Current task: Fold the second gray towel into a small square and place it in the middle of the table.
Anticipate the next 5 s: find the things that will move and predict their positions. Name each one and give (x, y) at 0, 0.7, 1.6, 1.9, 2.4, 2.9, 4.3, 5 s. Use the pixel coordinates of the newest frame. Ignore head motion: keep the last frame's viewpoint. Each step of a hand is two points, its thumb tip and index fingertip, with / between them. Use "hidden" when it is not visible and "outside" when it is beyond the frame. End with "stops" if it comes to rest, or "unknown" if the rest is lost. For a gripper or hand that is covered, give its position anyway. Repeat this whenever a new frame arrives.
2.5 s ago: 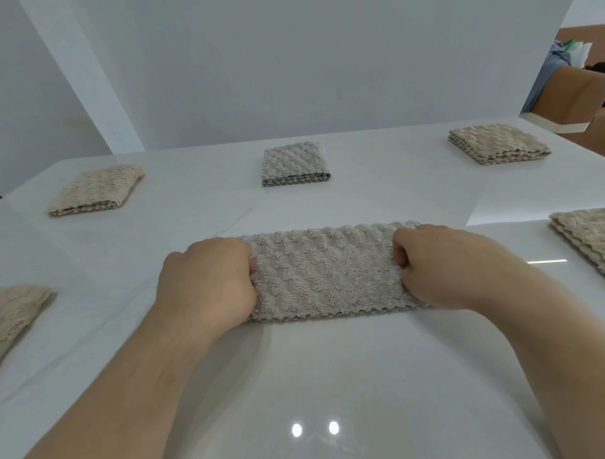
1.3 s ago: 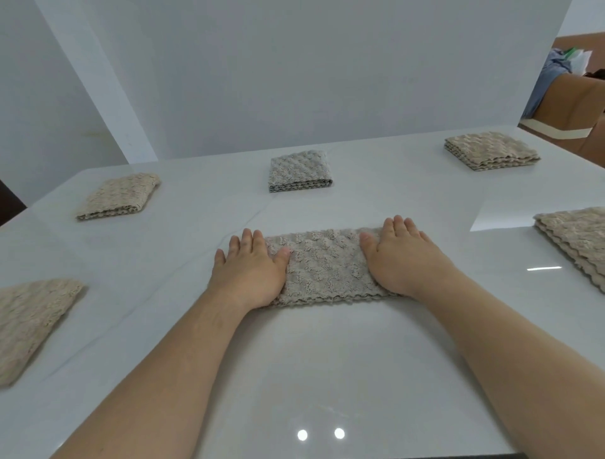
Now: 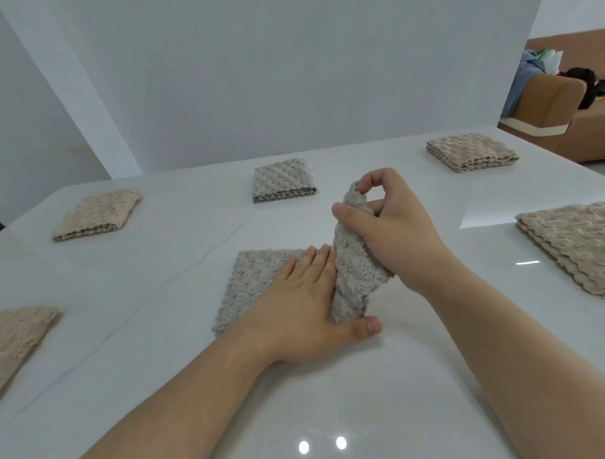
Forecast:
gray textured towel: (326, 276) (293, 285) (281, 282) (277, 284) (278, 287) (274, 295) (303, 245) (295, 299)
left hand: (377, 323)/(339, 245) (283, 202)/(301, 247) (260, 256)/(254, 265) (243, 260)/(247, 263) (253, 242)/(247, 254) (252, 231)/(255, 236) (271, 206)/(276, 215) (272, 260)/(245, 275)
right hand: (336, 201)/(357, 190) (296, 242)/(296, 231) (314, 236)/(316, 246) (309, 241)/(313, 245) (306, 252)/(311, 244) (303, 259)/(318, 266) (336, 189)/(344, 208) (311, 248)/(321, 241)

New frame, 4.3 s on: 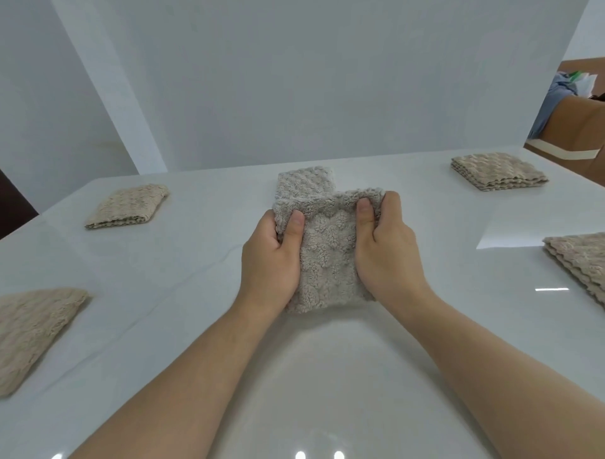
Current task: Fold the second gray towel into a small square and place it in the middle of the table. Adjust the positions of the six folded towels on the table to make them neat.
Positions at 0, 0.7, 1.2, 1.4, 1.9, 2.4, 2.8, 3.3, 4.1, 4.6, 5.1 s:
gray textured towel: (328, 251) (314, 304) (326, 306) (323, 302) (314, 305) (305, 282) stops
beige textured towel: (498, 170) (498, 170) (498, 170) (498, 170) (498, 170) (498, 170) (498, 170) (498, 170) (494, 167) (487, 192) (492, 183)
left hand: (299, 211)/(303, 220) (294, 263)/(266, 276) (316, 283)/(311, 260) (315, 276)/(311, 254) (303, 282)/(300, 254) (310, 286)/(296, 260) (364, 219)/(364, 223) (497, 179)/(493, 187) (513, 166)/(501, 174) (463, 158)/(460, 162) (502, 151)/(476, 156)
right hand: (364, 199)/(370, 219) (333, 255)/(343, 249) (330, 282)/(329, 254) (330, 288)/(332, 257) (329, 287)/(335, 255) (334, 284)/(339, 259) (421, 226)/(407, 235) (571, 182)/(549, 183) (530, 170)/(541, 179) (511, 156)/(510, 161) (511, 150)/(498, 152)

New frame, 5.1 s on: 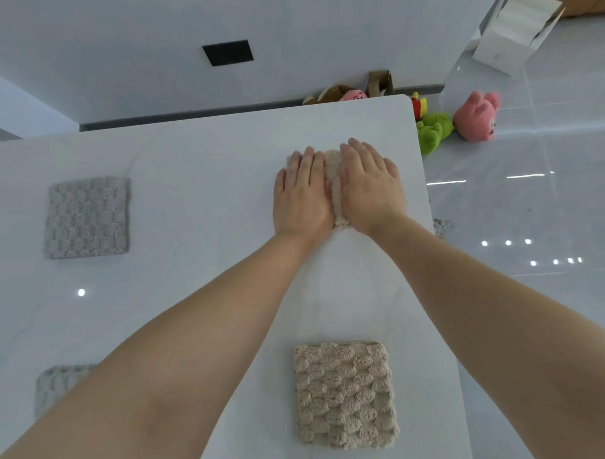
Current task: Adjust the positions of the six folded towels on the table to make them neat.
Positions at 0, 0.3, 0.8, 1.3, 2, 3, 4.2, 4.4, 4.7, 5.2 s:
beige textured towel: (345, 395) (345, 395) (345, 395) (347, 396) (351, 400) (354, 399) (368, 417) (369, 404) (363, 397) (362, 402)
left hand: (327, 179)/(316, 155) (326, 186)/(315, 156) (332, 237)/(316, 204) (319, 358)/(318, 343) (316, 365)/(308, 359) (326, 378)/(316, 376) (384, 387)/(382, 403) (391, 385)/(384, 389) (380, 385)/(391, 370) (364, 403)/(374, 371)
right hand: (346, 170)/(348, 146) (345, 179)/(349, 150) (353, 214)/(358, 183) (368, 362)/(365, 345) (368, 359)/(377, 349) (384, 349)/(378, 349) (431, 443)/(373, 420) (415, 438)/(390, 410) (414, 432)/(388, 409) (370, 445)/(380, 410)

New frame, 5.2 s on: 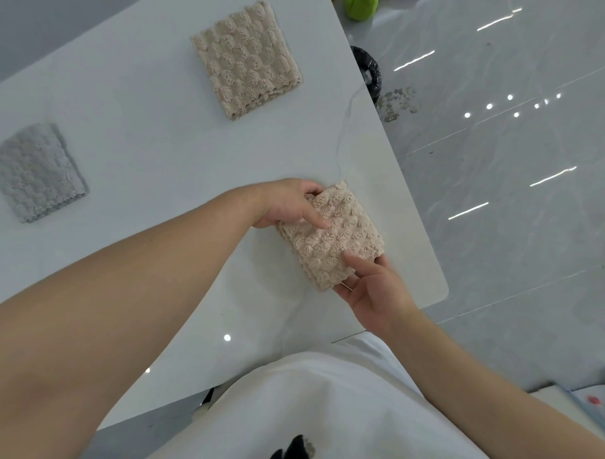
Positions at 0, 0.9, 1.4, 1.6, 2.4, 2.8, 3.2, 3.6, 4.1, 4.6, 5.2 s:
gray textured towel: (40, 172) (40, 172) (40, 172) (40, 172) (40, 172) (40, 172) (40, 172) (40, 172) (40, 172) (38, 171) (62, 169)
left hand: (326, 229)/(333, 208) (311, 214)/(323, 186) (326, 221)/(350, 189) (317, 235)/(344, 202) (294, 248)/(344, 203) (297, 248)/(336, 203) (186, 278)/(191, 242) (84, 306)/(94, 282) (5, 247)/(12, 227) (20, 228)/(34, 219) outside/(4, 154)
right hand: (340, 257)/(347, 236) (339, 267)/(362, 285) (343, 267)/(347, 240) (332, 284)/(321, 255) (319, 301)/(312, 265) (314, 304)/(308, 266) (232, 302)/(237, 278) (133, 302)/(140, 288) (75, 210)/(66, 203) (78, 190)/(76, 189) (30, 135)/(39, 130)

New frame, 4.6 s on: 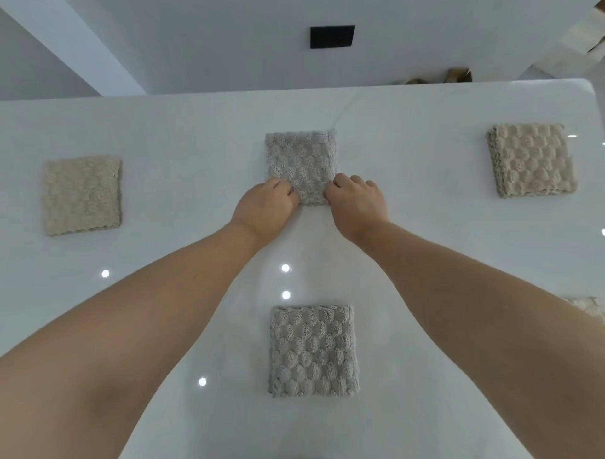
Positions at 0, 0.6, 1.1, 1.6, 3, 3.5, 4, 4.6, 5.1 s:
gray textured towel: (314, 350) (314, 350) (314, 350) (314, 350) (314, 350) (314, 350) (314, 350) (314, 344) (299, 346)
beige textured towel: (588, 307) hidden hidden hidden (562, 338) (551, 334) (562, 337) stops
left hand: (267, 209)/(280, 205) (272, 143)/(277, 140) (293, 161)/(284, 134) (294, 195)/(285, 135) (573, 379)/(579, 338) (556, 371)/(566, 330) (381, 370)/(367, 327) (296, 365)/(298, 315) (277, 379)/(271, 324)
right hand: (346, 199)/(336, 196) (325, 138)/(323, 136) (317, 161)/(324, 133) (313, 185)/(322, 133) outside (596, 360)/(592, 326) (450, 381)/(427, 346) (342, 364)/(339, 317) (332, 375)/(320, 317)

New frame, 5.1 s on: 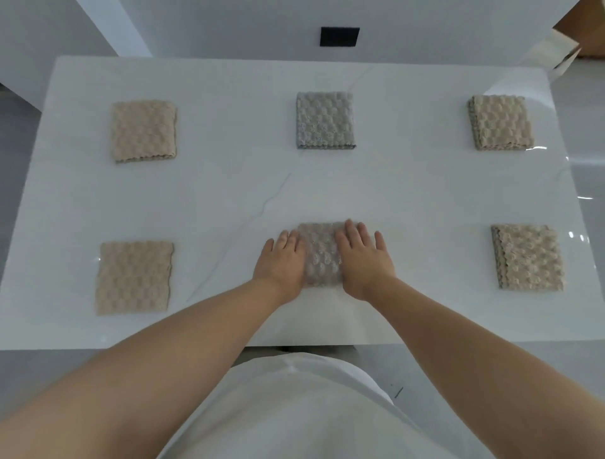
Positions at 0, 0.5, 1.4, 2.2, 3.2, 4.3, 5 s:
gray textured towel: (321, 254) (336, 253) (336, 253) (336, 253) (336, 253) (336, 253) hidden
beige textured towel: (135, 276) (135, 276) (149, 277) (159, 253) (150, 249) (145, 251) (143, 253)
left hand: (306, 272)/(301, 232) (215, 268)/(211, 240) (115, 242)/(116, 246) (117, 226)/(118, 224) (102, 274)/(110, 281) (127, 270)/(132, 219) (107, 145)/(106, 148)
right hand: (349, 269)/(341, 225) (285, 271)/(276, 241) (159, 245)/(162, 247) (178, 220)/(184, 222) (180, 281)/(175, 280) (143, 269)/(157, 226) (174, 142)/(183, 149)

